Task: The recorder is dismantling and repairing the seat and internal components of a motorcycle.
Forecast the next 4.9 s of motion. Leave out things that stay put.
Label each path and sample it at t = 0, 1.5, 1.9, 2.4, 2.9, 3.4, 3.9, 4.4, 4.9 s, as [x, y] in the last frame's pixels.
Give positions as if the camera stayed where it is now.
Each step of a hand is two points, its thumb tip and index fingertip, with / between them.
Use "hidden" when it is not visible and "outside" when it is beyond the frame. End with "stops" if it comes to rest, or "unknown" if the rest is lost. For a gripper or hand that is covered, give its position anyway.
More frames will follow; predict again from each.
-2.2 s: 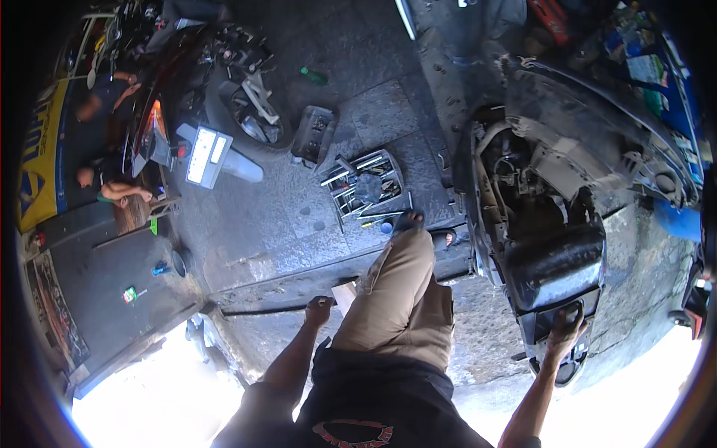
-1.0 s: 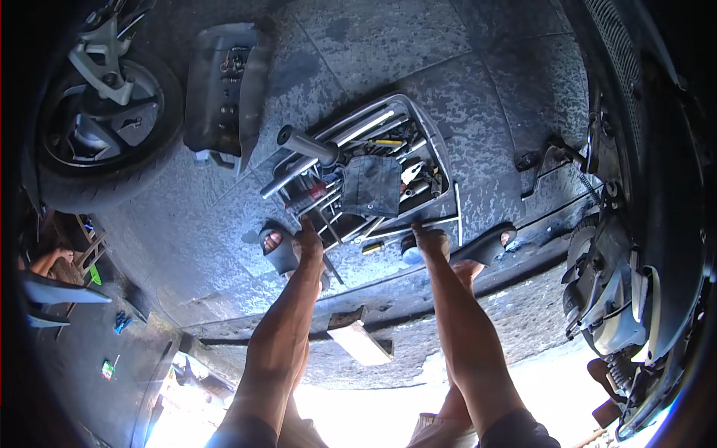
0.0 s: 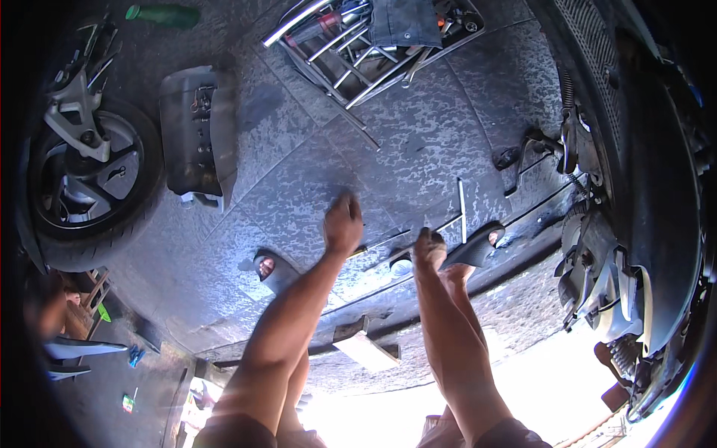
slim T-handle socket wrench: [414, 237] [377, 13] stops
small round blue container: [401, 267] [380, 265] [409, 90] stops
small wooden stool: [365, 349] [345, 354] [347, 341] [350, 356] [342, 262] [338, 263] [338, 263] hidden hidden
left hand: [353, 196]/[350, 200] [358, 329]/[352, 330] [289, 276]/[282, 268] [373, 251]/[371, 247] [324, 228]/[321, 228] [270, 263]/[270, 260] [294, 227]/[280, 223] [335, 112]/[334, 106] [380, 43]/[356, 32]
right hand: [423, 229]/[419, 239] [393, 234]/[400, 235] [476, 183]/[487, 171] [500, 271]/[502, 262] [504, 305]/[501, 295] [507, 343]/[502, 340] [509, 338]/[507, 333] [502, 276]/[500, 269] [527, 275]/[530, 268]

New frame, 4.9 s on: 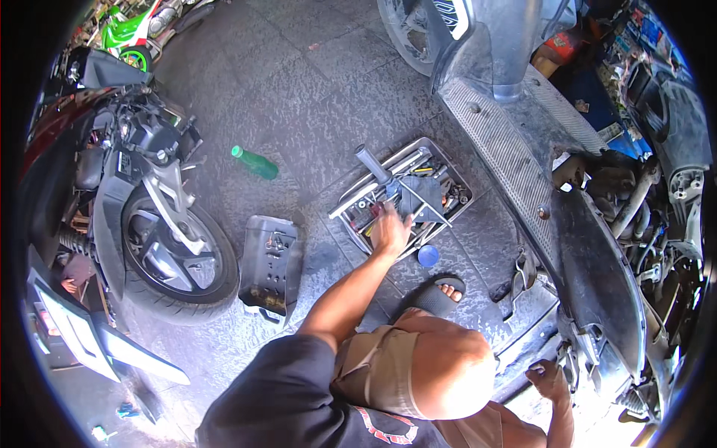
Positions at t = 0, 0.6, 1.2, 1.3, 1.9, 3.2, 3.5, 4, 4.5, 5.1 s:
blue-grey rag: [419, 197] [419, 197] [392, 198] [395, 199] [467, 261] [466, 295] [466, 303] [504, 354] [506, 345] [504, 346]
left hand: [409, 217]/[393, 208] [399, 236]/[395, 229] [401, 203]/[393, 196] [406, 208]/[398, 200] [457, 289]/[461, 279] [465, 291]/[470, 288] [463, 289]/[467, 287] [453, 191]/[454, 184] [461, 214]/[459, 194] [460, 202]/[449, 202]
right hand: [528, 373]/[532, 369] [523, 368]/[529, 358] [512, 370]/[518, 358] [509, 368]/[516, 357] [477, 261]/[473, 262] [454, 310]/[472, 286] [464, 315]/[471, 296] [502, 359]/[508, 346] [505, 351]/[512, 337] [503, 353]/[509, 339]

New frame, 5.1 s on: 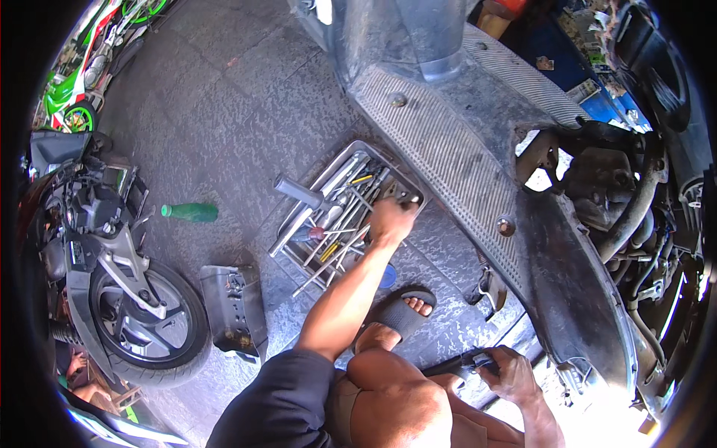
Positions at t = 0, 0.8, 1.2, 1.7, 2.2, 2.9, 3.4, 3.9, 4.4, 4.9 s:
chrome socket and small metal parts: [410, 202] [447, 89] [434, 88] stops
small part with blue tip: hidden hidden hidden [362, 157] [364, 161] [368, 168] [370, 92] [378, 87] [387, 82] [387, 82]
left hand: [412, 206]/[400, 207] [443, 107]/[433, 80] [375, 173]/[364, 162] [354, 154]/[356, 152] [359, 157]/[357, 159] [358, 174]/[364, 169] [374, 98]/[363, 77] [386, 91]/[387, 56] [391, 192]/[394, 186] [402, 194]/[402, 192]

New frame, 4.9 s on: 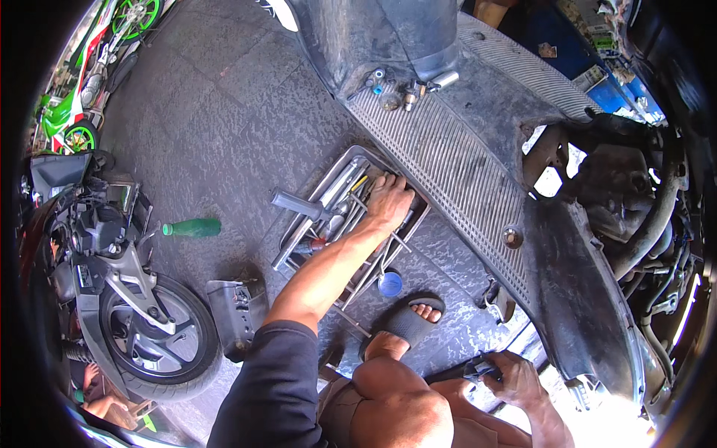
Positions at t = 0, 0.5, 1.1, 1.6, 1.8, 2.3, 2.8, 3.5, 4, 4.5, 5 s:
slim T-handle socket wrench: [343, 265] [343, 265] [343, 265] [343, 265] [336, 267] [329, 274] [332, 271] [331, 271] [311, 238] hidden hidden
long T-handle socket wrench: hidden hidden [358, 218] [358, 218] [358, 218] [358, 218] [358, 218] [358, 218] [358, 218] [358, 218] [363, 237]
left hand: [404, 198]/[405, 195] [408, 146]/[406, 136] [369, 253]/[366, 249] [381, 247]/[378, 238] [374, 251]/[370, 250] [356, 270]/[357, 267] [435, 335]/[448, 330] [357, 267]/[352, 259] [327, 270]/[330, 261] [352, 286]/[349, 281] [349, 280]/[345, 276]
right hand: [485, 376]/[490, 359] [482, 378]/[489, 364] [477, 374]/[489, 360] [474, 375]/[487, 363] stops

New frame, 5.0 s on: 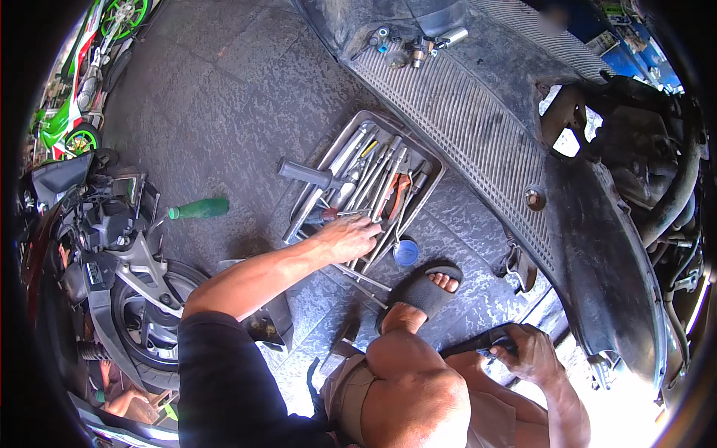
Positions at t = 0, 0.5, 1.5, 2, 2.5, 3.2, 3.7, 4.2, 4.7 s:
long T-handle socket wrench: [379, 199] [383, 216] [499, 262] [498, 255] [499, 265] stops
blue-grey rag: [501, 344] [495, 344] [489, 311] [477, 305] [434, 280] [437, 272] [453, 282] [471, 100] [486, 98]
left hand: [365, 248]/[360, 244] [376, 263]/[379, 257] [350, 239]/[345, 226] [390, 255]/[383, 248] [418, 254]/[426, 262] [420, 254]/[426, 263] [456, 284]/[453, 274] [487, 109]/[459, 83] [381, 234]/[379, 243]
right hand: [491, 349]/[508, 338] [487, 344]/[501, 339] [497, 297]/[492, 305] [485, 282]/[481, 287] [493, 282]/[479, 272] [485, 260]/[476, 258] [478, 276]/[471, 256] [471, 283]/[466, 279] [459, 287]/[459, 283]

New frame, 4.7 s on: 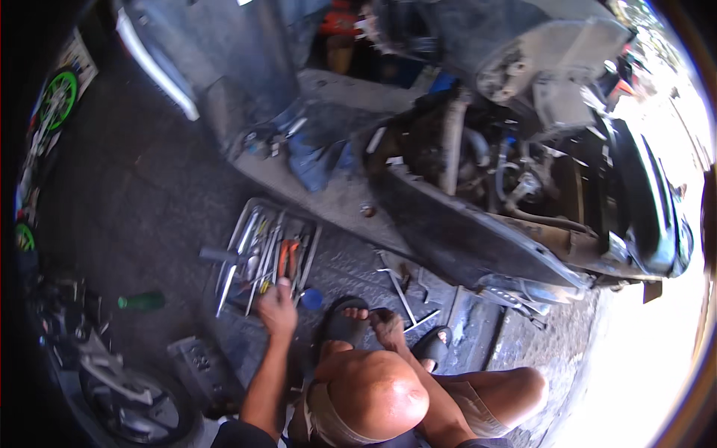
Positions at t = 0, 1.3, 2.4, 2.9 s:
metal tool tray: [270, 258] [278, 260] [276, 237] [276, 237]
yellow-handled screwdriver: [264, 287] [264, 287] [264, 287] [280, 312]
left hand: [287, 279]/[290, 290] [276, 320]/[281, 322] [265, 267]/[254, 262] [284, 322]/[277, 321]
right hand: [374, 312]/[375, 311] [382, 318]/[383, 321] [382, 317]/[382, 320] [352, 307]/[353, 305]

